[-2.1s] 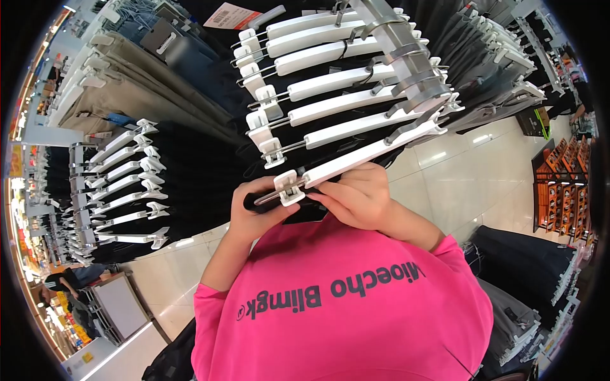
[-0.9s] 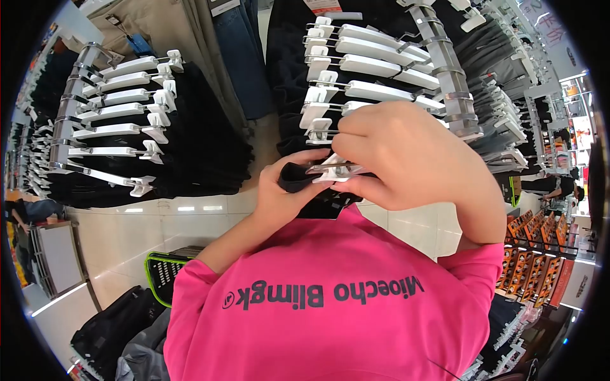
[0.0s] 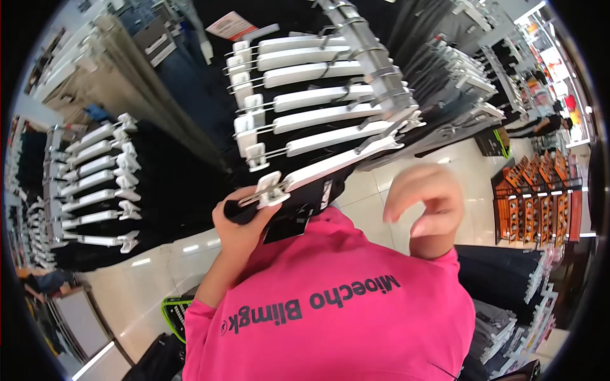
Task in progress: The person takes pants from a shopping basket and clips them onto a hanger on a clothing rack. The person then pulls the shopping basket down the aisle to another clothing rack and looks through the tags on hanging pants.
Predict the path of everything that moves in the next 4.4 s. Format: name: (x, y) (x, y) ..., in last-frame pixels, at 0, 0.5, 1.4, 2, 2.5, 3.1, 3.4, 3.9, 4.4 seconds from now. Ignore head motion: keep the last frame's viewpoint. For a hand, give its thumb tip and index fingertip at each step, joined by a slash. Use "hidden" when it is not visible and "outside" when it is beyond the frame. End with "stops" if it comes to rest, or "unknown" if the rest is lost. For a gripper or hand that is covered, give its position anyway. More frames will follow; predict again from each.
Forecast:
black pants: (300, 205) (311, 190) (314, 186) (346, 181) (370, 178) (388, 186) (387, 184) (378, 188) (370, 188)
white clip hanger: (348, 159) (365, 157) (365, 150) (354, 148) (400, 141) (400, 141) (400, 141) (400, 141) (384, 134)
left hand: (277, 205)/(261, 188) (265, 200)/(240, 177) (255, 208)/(223, 178) (256, 197)/(226, 172) (286, 192)/(265, 186) (376, 187)/(374, 179) (372, 183)/(372, 177) (362, 189)/(364, 179) (322, 176)/(316, 154)
right hand: (399, 235)/(383, 207) (354, 162)/(362, 153) (349, 170)/(353, 158) (407, 171)/(411, 164) (417, 164)/(414, 151) (426, 160)/(424, 154) (420, 163)/(418, 158) (406, 196)/(410, 179) (412, 171)/(417, 159)

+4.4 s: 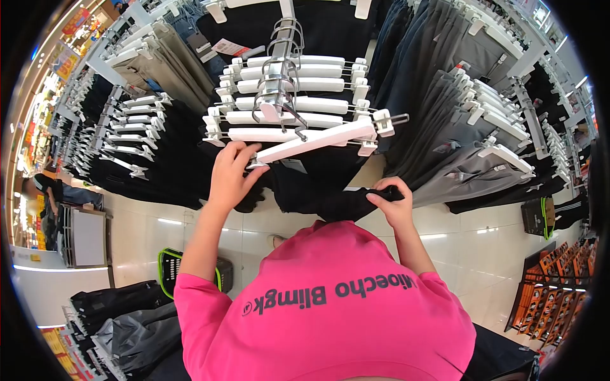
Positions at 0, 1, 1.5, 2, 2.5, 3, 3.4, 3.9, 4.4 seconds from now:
black pants: (315, 198) (325, 196) (312, 191) (306, 194) (307, 196) (317, 202) (320, 207) (329, 202) (348, 204)
white clip hanger: (310, 141) (301, 158) (287, 158) (284, 153) (281, 150) (277, 145) (282, 144) (312, 140) (312, 140)
left hand: (261, 168)/(253, 147) (251, 194)/(257, 175) (234, 180)/(239, 165) (231, 172)/(237, 159) (230, 172)/(235, 155) (235, 171)/(233, 153) (244, 173)/(238, 152) (312, 203)/(319, 185) (345, 221)/(349, 217)
right hand: (369, 197)/(379, 186) (396, 172)/(397, 159) (392, 168)/(391, 163) (364, 196)/(369, 177) (362, 202)/(364, 194) (353, 229)/(354, 224) (354, 233)/(355, 228) (354, 233)/(355, 226) (368, 223)/(381, 201)

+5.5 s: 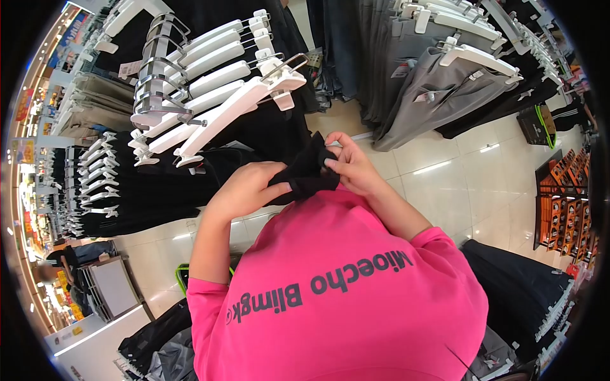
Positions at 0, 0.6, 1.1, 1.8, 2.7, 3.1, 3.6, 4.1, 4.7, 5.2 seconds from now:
black pants: (295, 173) (290, 172) (283, 172) (291, 174) (243, 170) (243, 170) (242, 166) (237, 157) (285, 156) (288, 159)
left hand: (288, 189)/(281, 178) (283, 176)/(278, 168) (267, 165)/(264, 166) (288, 173)/(286, 169) (290, 180)/(289, 173) (295, 180)/(292, 171) (297, 177)/(287, 162) (289, 170)/(281, 153) (279, 158)/(277, 138) (281, 153)/(284, 134)
right hand: (329, 161)/(326, 146) (313, 183)/(308, 167) (325, 175)/(320, 166) (308, 175)/(302, 170) (303, 173)/(307, 152) (308, 180)/(308, 165) (312, 171)/(313, 157) (310, 163)/(311, 147) (307, 153)/(313, 141) (304, 145)/(311, 132)

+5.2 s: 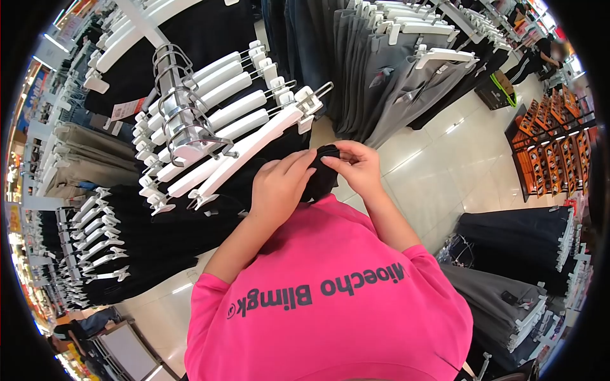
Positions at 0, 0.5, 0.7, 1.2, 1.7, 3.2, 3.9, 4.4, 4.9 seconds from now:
black pants: (317, 176) (315, 174) (315, 176) (313, 178) (311, 180) (300, 155) (316, 168) (311, 181) (254, 187)
left hand: (311, 171)/(313, 153) (307, 172)/(304, 156) (307, 174)/(303, 165) (304, 175)/(300, 166) (303, 176)/(298, 168) (302, 164)/(289, 144) (317, 168)/(305, 155) (309, 166)/(298, 153) (305, 169)/(299, 159)
right hand: (326, 161)/(328, 148) (323, 164)/(335, 148) (323, 164)/(335, 150) (323, 163)/(334, 147) (319, 167)/(327, 155) (311, 153)/(321, 129) (325, 159)/(337, 138) (314, 105)/(300, 77) (319, 120)/(316, 90)

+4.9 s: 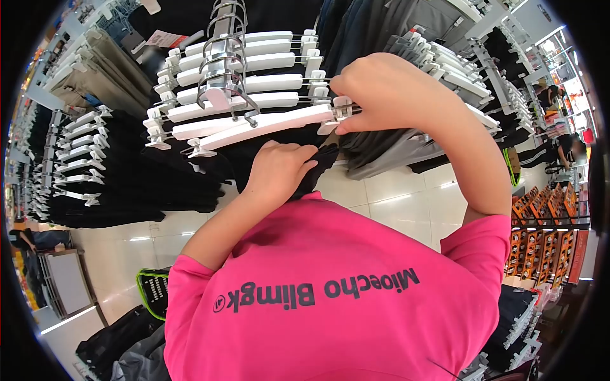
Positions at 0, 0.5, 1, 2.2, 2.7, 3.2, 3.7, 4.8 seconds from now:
black pants: (257, 162) (252, 163) (250, 173) (240, 178) (241, 176) (233, 176) (227, 176) (232, 174)
white clip hanger: (259, 126) (266, 125) (254, 143) (242, 146) stops
left hand: (312, 164)/(310, 153) (315, 171)/(315, 158) (318, 168)/(317, 154) (306, 156)/(304, 148) (304, 154)/(304, 143) (302, 157)/(299, 144) (290, 164)/(287, 148) (298, 157)/(295, 143)
right hand: (348, 123)/(357, 96) (353, 124)/(368, 96) (340, 152)/(356, 127) (321, 157)/(345, 131) (320, 154)/(343, 132) (319, 157)/(330, 136) (324, 152)/(334, 134) (327, 147)/(337, 128)

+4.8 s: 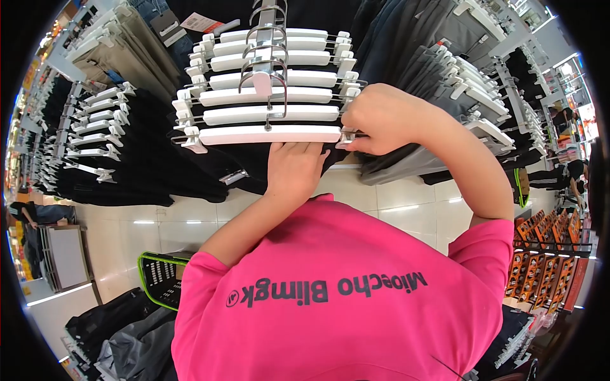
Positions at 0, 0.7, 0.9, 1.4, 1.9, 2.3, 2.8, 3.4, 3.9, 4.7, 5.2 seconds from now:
black pants: (257, 164) (264, 166) (263, 167) (292, 159) (266, 157) (246, 160) (243, 153) (257, 156) (263, 165) (345, 168) (352, 168)
white clip hanger: (269, 134) (271, 134) (271, 136) (269, 131) (271, 130) (274, 131) (272, 129) (282, 139) (275, 146) (305, 131) (310, 127)
left hand: (324, 154)/(324, 139) (327, 152)/(329, 139) (328, 153)/(329, 140) (285, 171)/(286, 156) (196, 159)/(176, 146) (192, 164)/(183, 158) (189, 164)/(183, 151) (189, 159)/(183, 147) (169, 158)/(159, 146) (348, 161)/(339, 140) (351, 168)/(335, 147)
right hand: (355, 146)/(367, 129) (356, 151)/(377, 134) (357, 154)/(374, 139) (353, 148)/(365, 133) (312, 175)/(317, 164) (281, 152)/(288, 143) (287, 164)/(309, 146) (343, 149)/(363, 132) (345, 156)/(348, 144) (346, 167)/(353, 160) (357, 175)/(359, 166)

